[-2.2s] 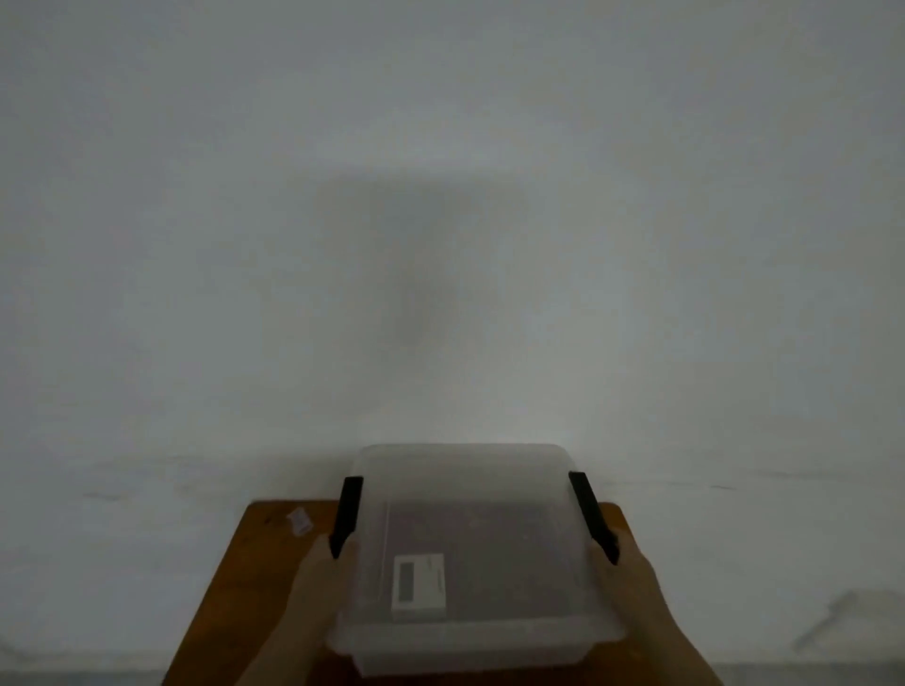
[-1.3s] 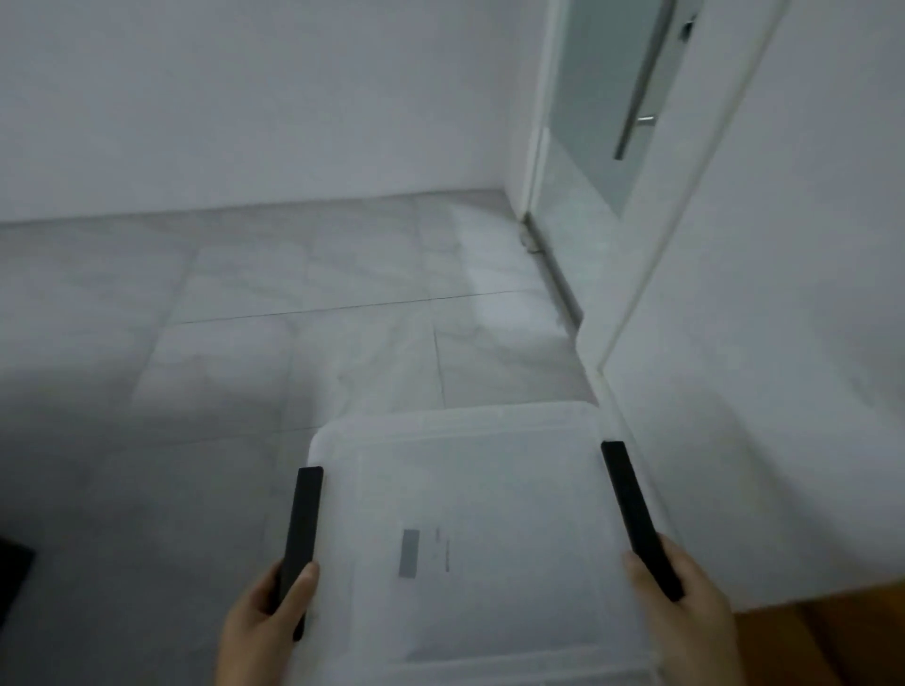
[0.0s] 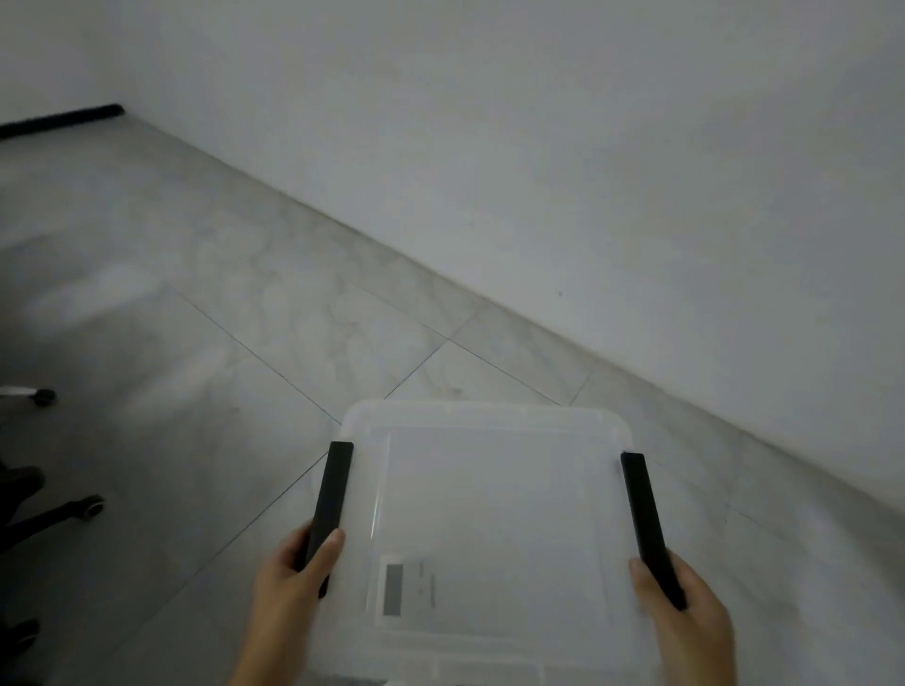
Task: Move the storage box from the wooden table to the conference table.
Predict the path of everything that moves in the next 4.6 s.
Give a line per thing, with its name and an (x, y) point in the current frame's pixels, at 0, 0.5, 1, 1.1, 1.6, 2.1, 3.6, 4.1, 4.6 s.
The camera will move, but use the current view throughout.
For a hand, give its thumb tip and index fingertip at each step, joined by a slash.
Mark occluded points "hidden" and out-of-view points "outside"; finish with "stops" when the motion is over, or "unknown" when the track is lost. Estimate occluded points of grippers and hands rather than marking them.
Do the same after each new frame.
clear plastic storage box with black latches: (485, 549) (436, 291) (303, 213) (277, 194) (190, 138) (101, 110) outside outside outside
clear plastic box lid: (485, 532) (433, 285) (300, 210) (274, 191) (188, 136) (99, 109) outside outside outside
white remote control with LCD screen: (410, 590) (405, 320) (290, 235) (262, 214) (180, 153) (89, 122) outside outside outside
left hand: (341, 533)/(335, 510) (356, 305)/(349, 307) (243, 234)/(238, 240) (217, 212)/(211, 216) (139, 149)/(134, 155) (49, 116)/(44, 123) outside outside outside
right hand: (626, 561)/(639, 545) (507, 271)/(512, 269) (354, 191)/(358, 193) (328, 173)/(332, 176) (234, 124)/(239, 128) (145, 100)/(150, 103) (12, 40)/(28, 50) outside outside

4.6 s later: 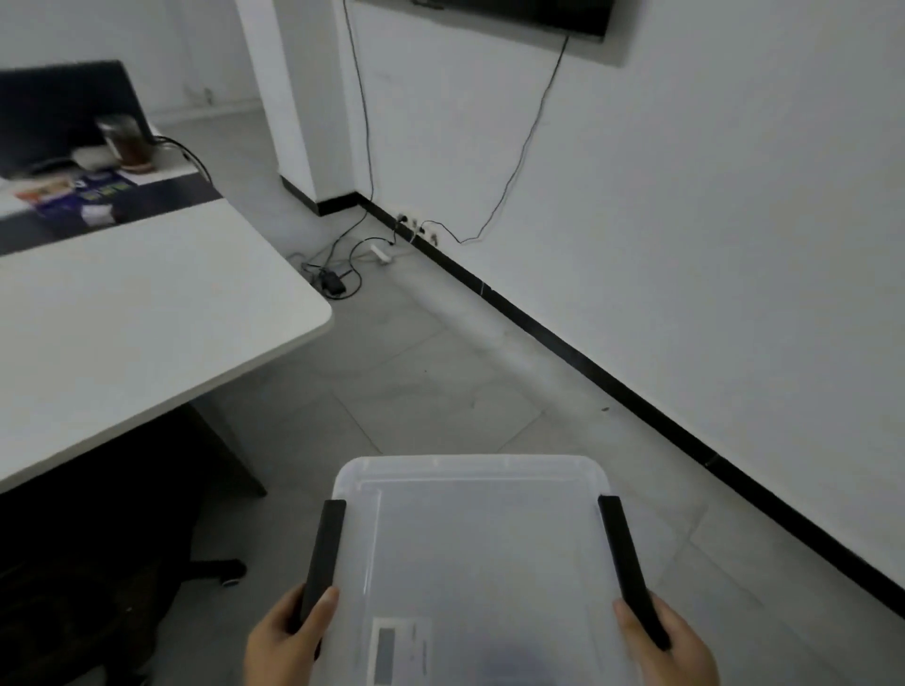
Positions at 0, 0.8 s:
clear plastic storage box with black latches: (475, 583) (246, 329)
clear plastic box lid: (475, 574) (239, 320)
white remote control with LCD screen: (400, 652) (207, 382)
left hand: (338, 588)/(328, 580) (121, 373)/(122, 371)
right hand: (609, 605)/(623, 589) (330, 283)/(334, 283)

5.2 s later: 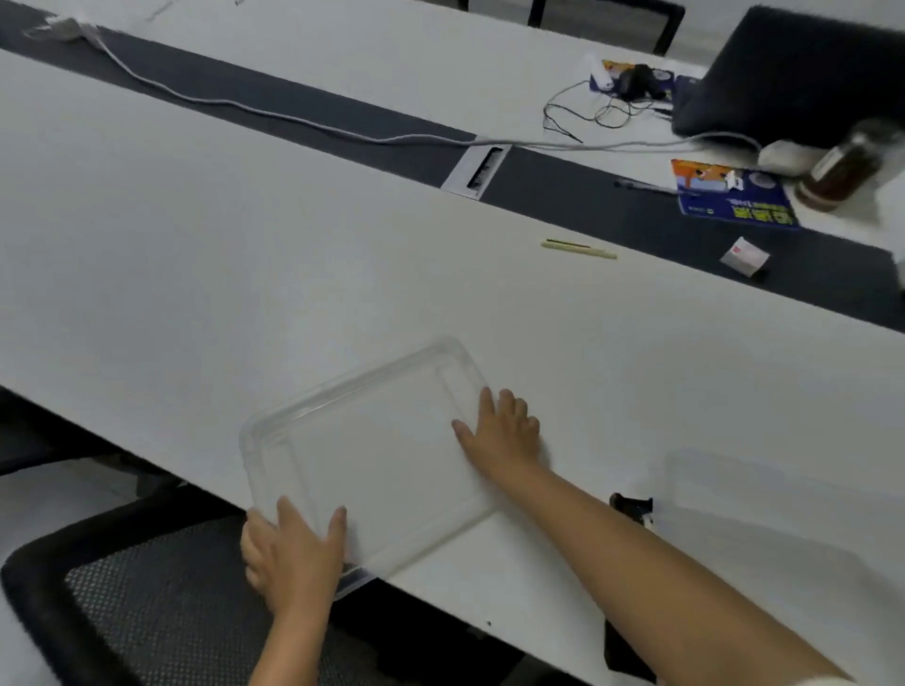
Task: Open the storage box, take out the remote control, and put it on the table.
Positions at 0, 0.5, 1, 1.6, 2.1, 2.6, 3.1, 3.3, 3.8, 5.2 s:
white remote control with LCD screen: (687, 670) (687, 670) (697, 676) (872, 561) outside outside outside outside outside (834, 337)
left hand: (339, 512)/(284, 505) (686, 499)/(645, 439) (683, 505)/(652, 448) (757, 528)/(699, 477) (886, 587)/outside outside outside outside outside/(891, 574) (729, 446)/(730, 448)
right hand: (458, 419)/(490, 385) (803, 587)/(781, 552) outside/(729, 674) (886, 579)/outside outside outside outside outside outside (847, 352)/(876, 358)

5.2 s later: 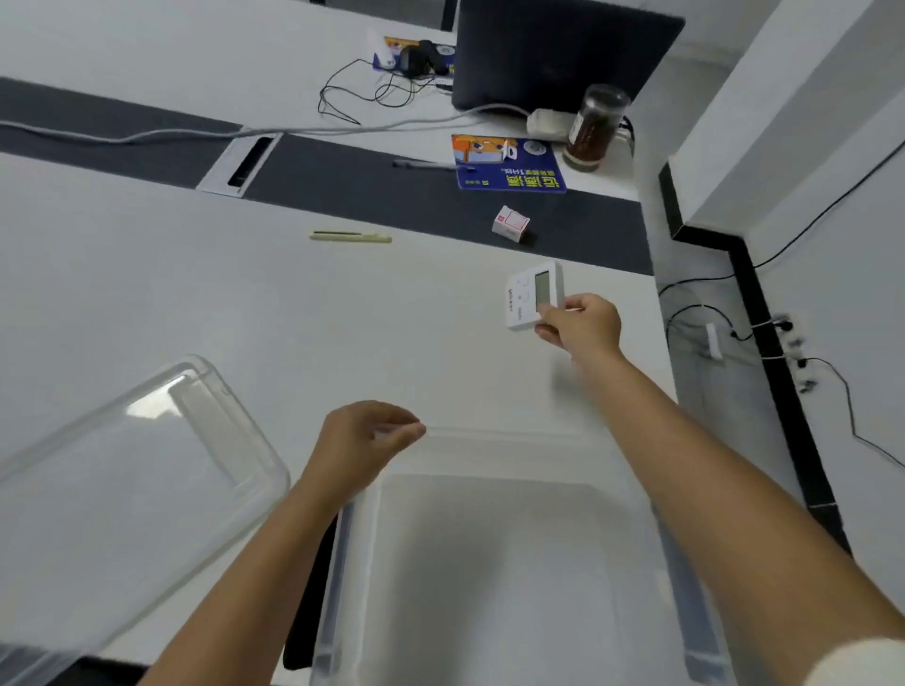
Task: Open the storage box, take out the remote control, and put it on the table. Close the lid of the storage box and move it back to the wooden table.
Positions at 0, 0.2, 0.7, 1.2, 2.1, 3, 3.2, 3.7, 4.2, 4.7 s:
clear plastic box lid: (113, 516) (113, 516) (113, 516) (113, 516) (86, 451) (530, 589) (530, 589) (526, 573) (528, 588) (521, 589)
white remote control with LCD screen: (533, 296) (499, 283) (451, 263) stops
left hand: (423, 424)/(425, 425) (427, 417)/(429, 416) (425, 415)/(422, 413) (230, 437)/(221, 416) outside (359, 539)/(314, 612) (359, 545)/(325, 605) (559, 555)/(512, 496) (568, 595)/(524, 478) (572, 587)/(530, 471)
right hand: (542, 308)/(556, 311) (500, 288)/(515, 291) (443, 261)/(461, 272) (336, 324)/(364, 309) (191, 365)/(233, 327) (699, 579)/(701, 567) (692, 582)/(697, 570) (674, 580)/(715, 553) (681, 594)/(708, 593) (678, 600)/(715, 589)

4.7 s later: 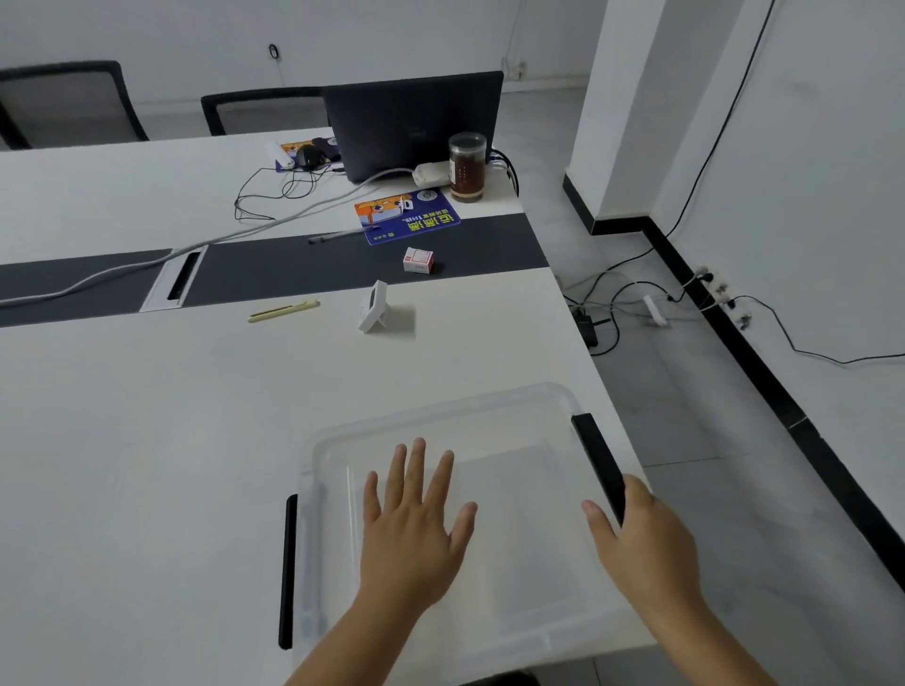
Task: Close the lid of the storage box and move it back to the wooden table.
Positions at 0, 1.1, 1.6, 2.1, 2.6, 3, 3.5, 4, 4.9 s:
clear plastic storage box with black latches: (455, 537) (455, 537) (455, 537) (481, 534) (444, 566) outside hidden hidden hidden
clear plastic box lid: (455, 526) (472, 524) (478, 522) (466, 521) (438, 565) outside hidden hidden hidden
left hand: (476, 499)/(443, 435) (342, 572)/(301, 570) (345, 568)/(311, 555) (298, 545)/(301, 512) outside outside unknown
right hand: (589, 499)/(621, 484) (442, 515)/(460, 497) (445, 518)/(468, 507) (611, 484)/(617, 463) (545, 454)/(526, 423) outside unknown

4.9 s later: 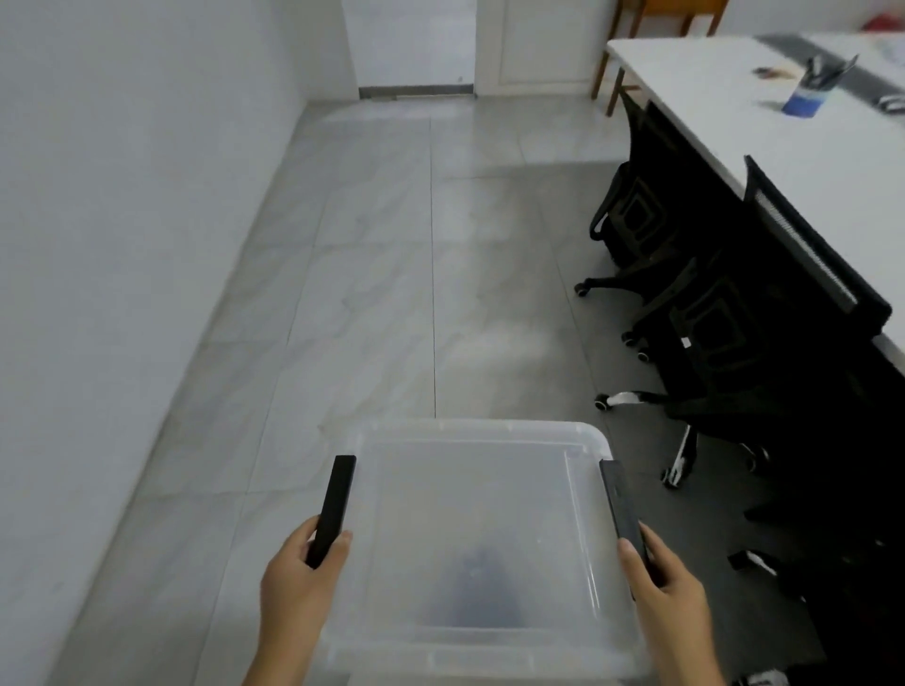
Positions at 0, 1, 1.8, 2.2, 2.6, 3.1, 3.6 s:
clear plastic storage box with black latches: (478, 554) (474, 129) (489, 29) (533, 22) (568, 5) outside outside
clear plastic box lid: (478, 539) (474, 122) (489, 24) (535, 19) (569, 1) outside outside
left hand: (345, 533)/(332, 516) (423, 120)/(416, 122) (454, 18)/(450, 20) (507, 12)/(503, 15) outside/(542, 0) outside outside
right hand: (615, 549)/(624, 521) (525, 119)/(531, 121) (525, 25)/(532, 29) (564, 20)/(571, 25) (595, 1)/(601, 6) outside outside

